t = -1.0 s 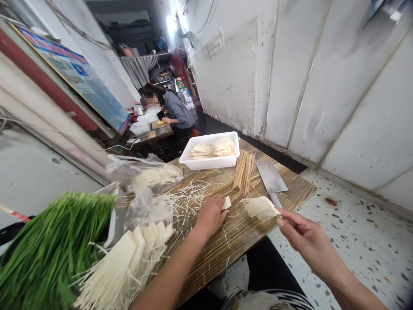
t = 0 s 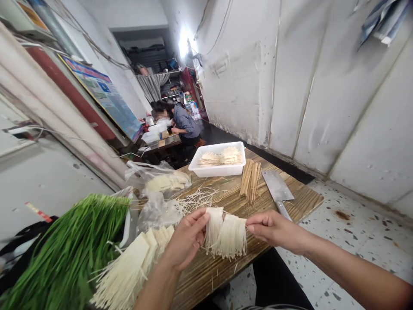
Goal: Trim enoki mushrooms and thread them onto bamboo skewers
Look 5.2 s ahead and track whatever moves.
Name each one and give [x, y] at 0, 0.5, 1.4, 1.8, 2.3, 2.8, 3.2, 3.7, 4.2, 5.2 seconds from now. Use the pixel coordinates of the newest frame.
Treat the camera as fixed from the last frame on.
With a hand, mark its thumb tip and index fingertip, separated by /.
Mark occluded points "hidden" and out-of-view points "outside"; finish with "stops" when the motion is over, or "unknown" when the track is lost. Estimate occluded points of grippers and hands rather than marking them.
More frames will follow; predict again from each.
bamboo skewer with enoki mushrooms: [232, 235] [233, 239] [239, 239] [239, 241] [240, 241] [241, 242] [240, 244] [234, 230] [233, 236] [228, 231]
small enoki mushroom cluster: [214, 226] [211, 232] [217, 232] [218, 233] [218, 233] [220, 235] [222, 237] [219, 228] hidden hidden
left hand: [213, 215]/[217, 209] [216, 219]/[221, 216] [222, 221]/[225, 219] [225, 220]/[227, 220] [224, 220]/[226, 222] [227, 223]/[230, 221] [232, 227]/[236, 223] [227, 217]/[231, 215] [228, 224]/[233, 220] [218, 221]/[220, 220]
right hand: [245, 229]/[253, 240] [246, 230]/[250, 243] [251, 231]/[260, 245] [252, 233]/[263, 244] [253, 231]/[261, 244] [254, 234]/[264, 245] [253, 234]/[259, 244] [250, 226]/[249, 231] [250, 226]/[245, 231] [244, 224]/[242, 231]

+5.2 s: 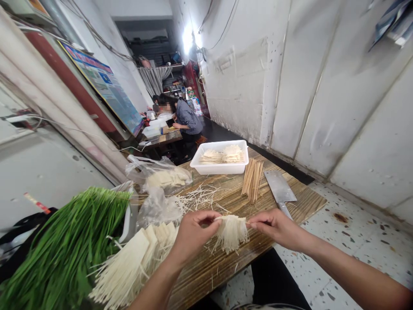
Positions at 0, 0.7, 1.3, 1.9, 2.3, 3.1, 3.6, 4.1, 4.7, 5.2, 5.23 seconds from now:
bamboo skewer with enoki mushrooms: [232, 232] [230, 232] [231, 222] [260, 199] [250, 199] [232, 225] stops
left hand: [221, 220]/[223, 219] [222, 215]/[224, 212] [218, 208]/[219, 204] [192, 188]/[192, 184] [211, 216]/[215, 214] [210, 261]/[220, 237] [231, 268]/[226, 239] [234, 269]/[230, 241] [235, 268]/[231, 241] [200, 255]/[190, 236] [199, 254]/[190, 236]
right hand: [248, 225]/[245, 232] [248, 231]/[242, 238] [251, 228]/[243, 232] [277, 210]/[269, 211] [265, 204]/[259, 207] [252, 250]/[243, 242] [256, 251]/[246, 243] [260, 254]/[248, 246] [253, 254]/[243, 245] [250, 245]/[247, 246] [251, 244]/[248, 246]

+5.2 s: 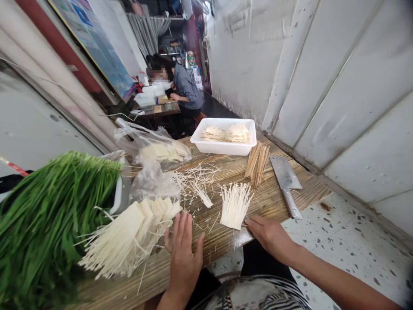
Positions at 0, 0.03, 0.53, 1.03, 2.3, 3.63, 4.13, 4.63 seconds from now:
bamboo skewer with enoki mushrooms: [235, 207] [235, 206] [234, 172] [211, 203] [239, 178] [232, 236] [248, 239] [252, 234]
left hand: [200, 234]/[191, 215] [198, 233]/[190, 215] [196, 235]/[202, 223] [199, 235]/[197, 222] unknown
right hand: [251, 228]/[247, 228] [252, 227]/[249, 228] [256, 163]/[252, 167] [240, 192]/[236, 194] [218, 218]/[215, 208] unknown

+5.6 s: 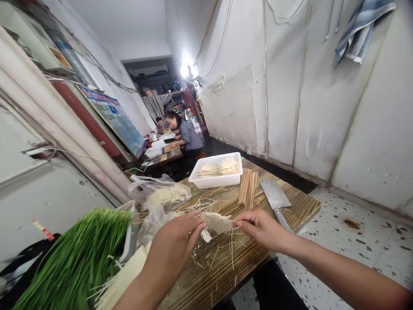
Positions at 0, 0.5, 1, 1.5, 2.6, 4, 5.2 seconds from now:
bamboo skewer with enoki mushrooms: [217, 223] [216, 207] [215, 213] [217, 207] [226, 203] [229, 230] [224, 204]
left hand: [202, 223]/[204, 217] [217, 225]/[222, 234] [209, 225]/[212, 236] [204, 213]/[209, 217] [206, 204]/[199, 219] [214, 269]/[221, 260] [201, 207]/[206, 205]
right hand: [236, 222]/[233, 230] [213, 225]/[213, 233] [203, 251]/[195, 239] [227, 194]/[218, 187] [234, 189]/[241, 195] [242, 280]/[235, 250] [235, 191]/[238, 195]

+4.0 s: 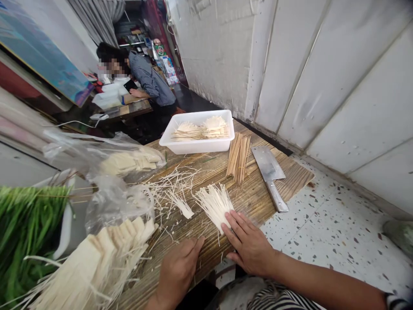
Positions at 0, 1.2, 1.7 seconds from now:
bamboo skewer with enoki mushrooms: [216, 206] [212, 181] [208, 96]
left hand: [198, 250]/[206, 239] [177, 187]/[185, 183] [187, 94]/[188, 99]
right hand: [228, 254]/[221, 226] [228, 163]/[231, 168] [223, 83]/[226, 94]

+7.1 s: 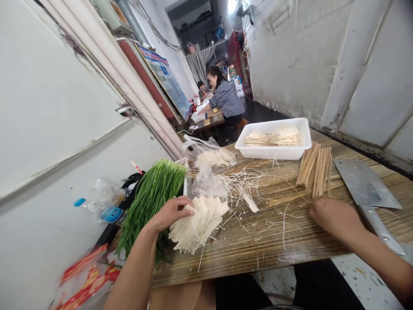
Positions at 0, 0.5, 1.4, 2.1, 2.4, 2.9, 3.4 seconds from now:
wide flat enoki mushroom cluster: [185, 224] [179, 202] [262, 212] [255, 215] stops
bare bamboo skewer: [302, 199] [303, 205] [285, 205] [330, 242] [275, 200] [269, 195] [306, 194]
left hand: [194, 213]/[195, 211] [170, 187]/[169, 188] [246, 188]/[250, 184] [242, 196]/[245, 193] [243, 197]/[245, 194] [247, 202]/[243, 196] [246, 203]/[244, 201]
right hand: [316, 207]/[319, 215] [309, 206]/[309, 205] [294, 206]/[287, 212] [313, 203]/[304, 205] [289, 205]/[277, 203] [283, 194]/[271, 196] [289, 204]/[274, 197]

